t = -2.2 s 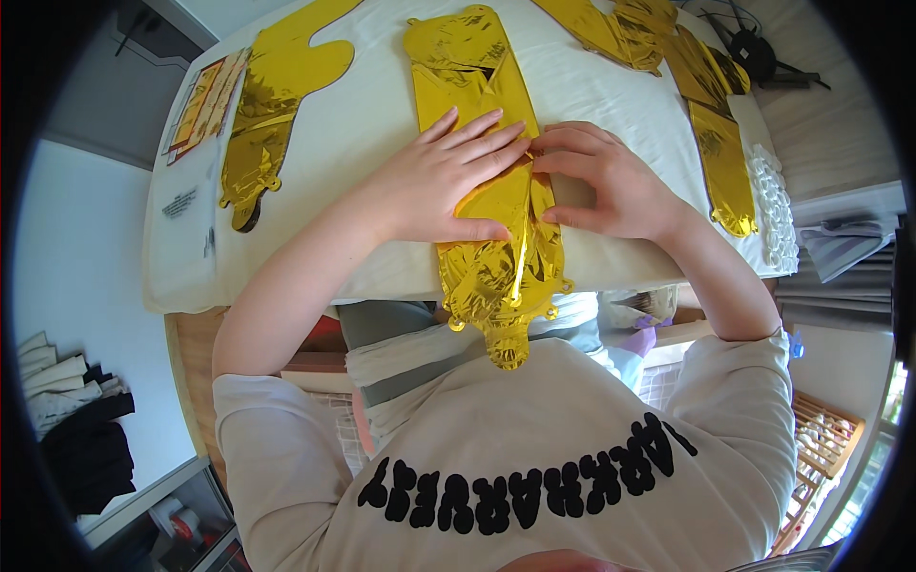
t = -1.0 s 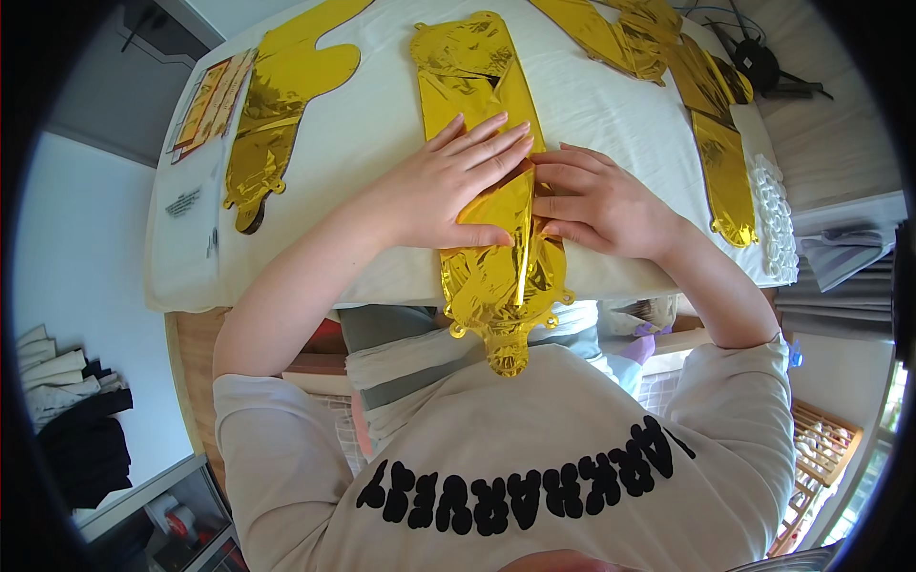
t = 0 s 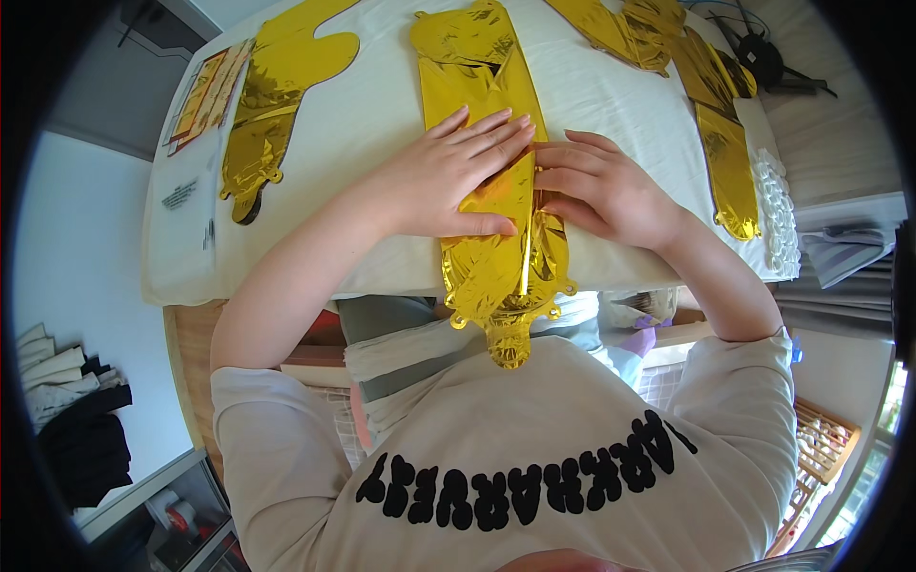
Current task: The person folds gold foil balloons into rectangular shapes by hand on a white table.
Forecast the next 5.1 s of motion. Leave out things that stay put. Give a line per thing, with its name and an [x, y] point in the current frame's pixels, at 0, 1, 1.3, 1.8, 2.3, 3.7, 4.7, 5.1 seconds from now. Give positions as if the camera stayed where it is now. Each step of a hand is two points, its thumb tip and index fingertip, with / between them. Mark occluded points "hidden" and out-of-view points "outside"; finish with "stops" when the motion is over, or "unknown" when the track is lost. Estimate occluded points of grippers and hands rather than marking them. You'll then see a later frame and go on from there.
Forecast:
gold foil balloon: [491, 179] [493, 183] [505, 207] [505, 217] [505, 217] [511, 219] [514, 212] [515, 225]
right hand: [553, 210]/[535, 185] [580, 249]/[563, 215] [594, 293]/[576, 254] [576, 278]/[561, 266] [575, 284]/[542, 265] [578, 282]/[562, 254] [579, 275]/[559, 253] [572, 279]/[562, 265]

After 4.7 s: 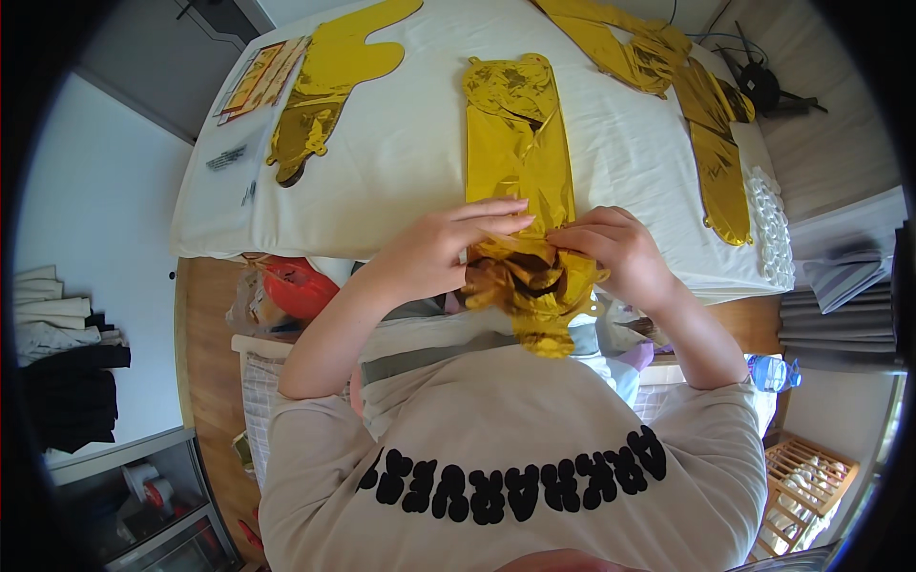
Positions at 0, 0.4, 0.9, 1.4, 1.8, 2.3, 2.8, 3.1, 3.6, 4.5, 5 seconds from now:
gold foil balloon: [521, 200] [521, 212] [520, 213] [521, 213] [519, 206] [523, 166] [520, 156] [517, 156] [521, 165] [518, 218] [519, 215]
left hand: [479, 273]/[527, 229] [465, 268]/[489, 242] [472, 273]/[492, 238] [481, 279]/[510, 256] [480, 276]/[498, 257] [505, 242]/[490, 233] [489, 239]/[464, 158] [489, 237]/[468, 151] [491, 256]/[470, 195] [485, 280]/[512, 261] [486, 282]/[514, 264]
right hand: [577, 263]/[558, 238] [569, 266]/[561, 249] [567, 268]/[556, 251] [567, 269]/[556, 252] [574, 273]/[562, 246] [575, 244]/[571, 228] [567, 229]/[574, 224] [562, 223]/[571, 222] [569, 253]/[575, 242] [575, 281]/[565, 264] [571, 281]/[554, 262]

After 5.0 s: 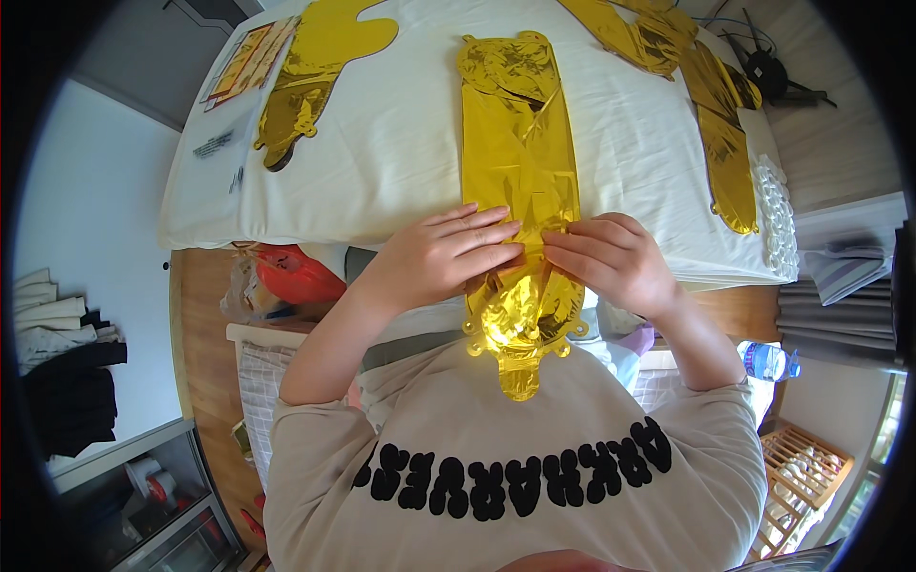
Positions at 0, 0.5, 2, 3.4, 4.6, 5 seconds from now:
gold foil balloon: [521, 197] [520, 198] [517, 140] [519, 142] [526, 133] [525, 133]
left hand: [486, 267]/[515, 248] [470, 264]/[481, 237] [485, 216]/[461, 159] [507, 276]/[509, 235] [463, 260]/[469, 226] [479, 275]/[487, 236]
right hand: [574, 267]/[558, 248] [572, 263]/[555, 242] [566, 215]/[573, 175] [587, 239]/[599, 203] [525, 220]/[499, 170] [524, 221]/[497, 172]

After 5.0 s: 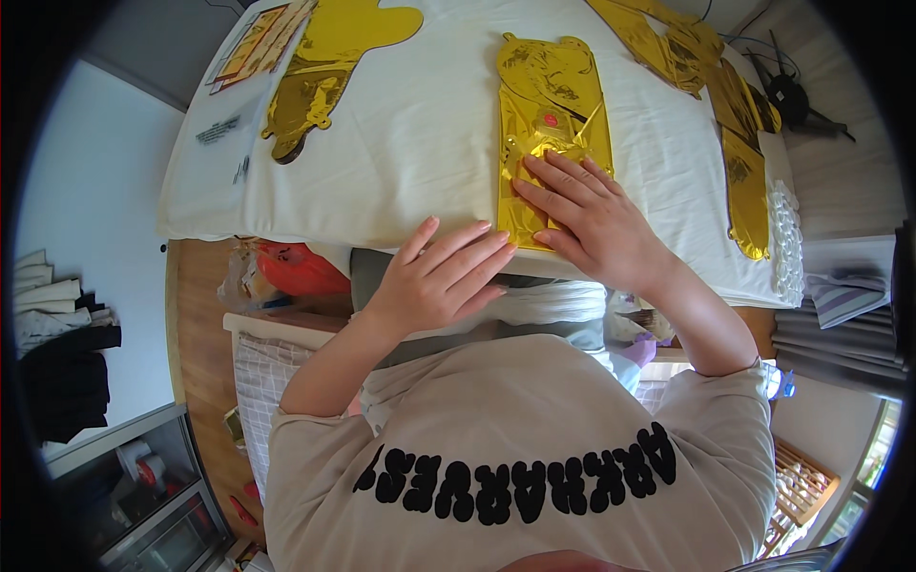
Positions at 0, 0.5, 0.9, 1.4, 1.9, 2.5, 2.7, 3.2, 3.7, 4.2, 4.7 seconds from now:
gold foil balloon: [552, 143] [552, 145] [554, 144] [556, 147] [557, 144] [555, 144] [561, 146] [571, 177] stops
left hand: [494, 285]/[506, 246] [489, 277]/[509, 260] [505, 284]/[507, 234] [522, 268]/[531, 243] [565, 229]/[592, 191] [559, 232]/[586, 189] [566, 243]/[588, 187] [486, 273]/[485, 241] [504, 271]/[524, 222] [506, 267]/[529, 228] [510, 255]/[552, 165]
right hand: [545, 234]/[521, 181] [542, 233]/[521, 182] [542, 228]/[520, 178] [557, 211]/[539, 158] [605, 276]/[597, 252] [600, 285]/[594, 262] [607, 283]/[597, 265] [621, 301]/[621, 296] [627, 281]/[622, 258] [633, 275]/[619, 247] [618, 268]/[617, 191]

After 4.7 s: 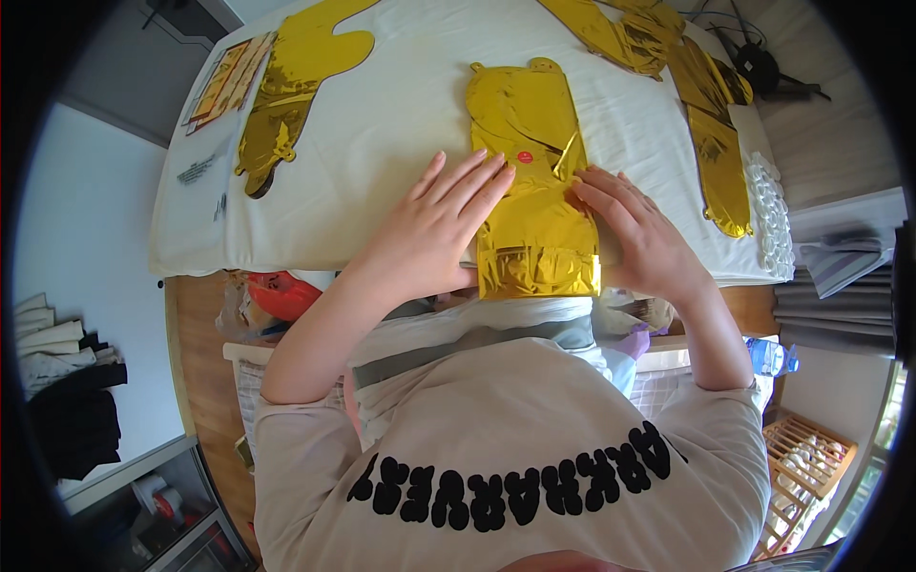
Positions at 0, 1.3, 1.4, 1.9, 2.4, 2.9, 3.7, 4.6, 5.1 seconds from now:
gold foil balloon: [531, 182] [525, 202] [525, 202] [526, 205] [525, 199] [526, 155] stops
left hand: [481, 262]/[509, 169] [469, 247]/[497, 211] [469, 246]/[497, 211] [474, 248]/[500, 216] [472, 251]/[495, 222] [479, 224]/[477, 194] [475, 191]/[452, 143] [512, 269]/[508, 209] [512, 278]/[498, 216]
right hand: [592, 263]/[578, 186] [574, 240]/[565, 218] [569, 243]/[562, 220] [566, 249]/[556, 221] [575, 246]/[562, 216] [578, 209]/[581, 198] [581, 199]/[597, 144] stops

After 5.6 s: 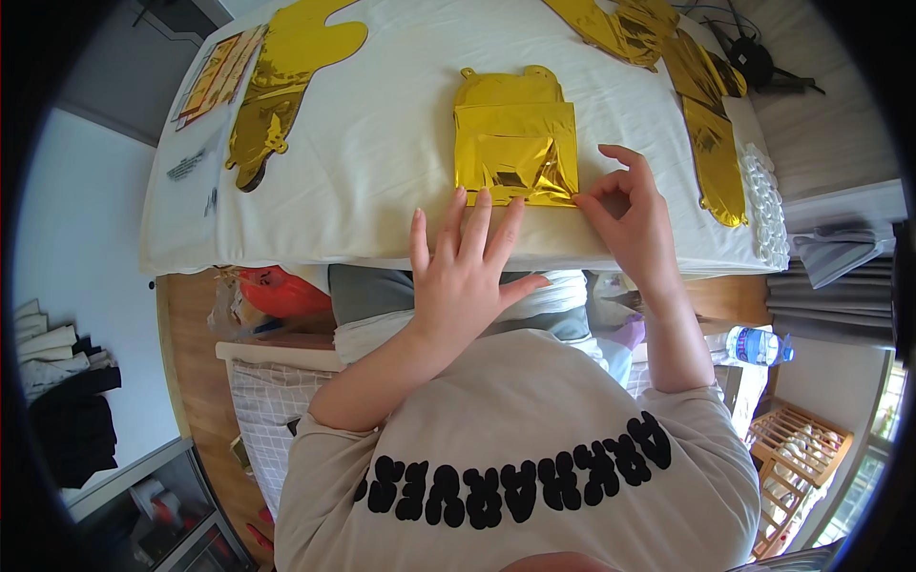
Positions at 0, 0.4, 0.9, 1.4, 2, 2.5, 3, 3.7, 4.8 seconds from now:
left hand: [543, 279]/[513, 203] [555, 281]/[519, 198] [546, 286]/[533, 201] [542, 284]/[534, 202] [551, 282]/[531, 199] [524, 166]/[507, 114] unknown
right hand: [585, 199]/[600, 153] [597, 211]/[589, 191] [608, 235]/[589, 202] [598, 231]/[581, 201] [591, 213]/[583, 196] [590, 202]/[581, 180] [598, 220]/[587, 199] [604, 235]/[587, 210] [574, 199]/[572, 194]

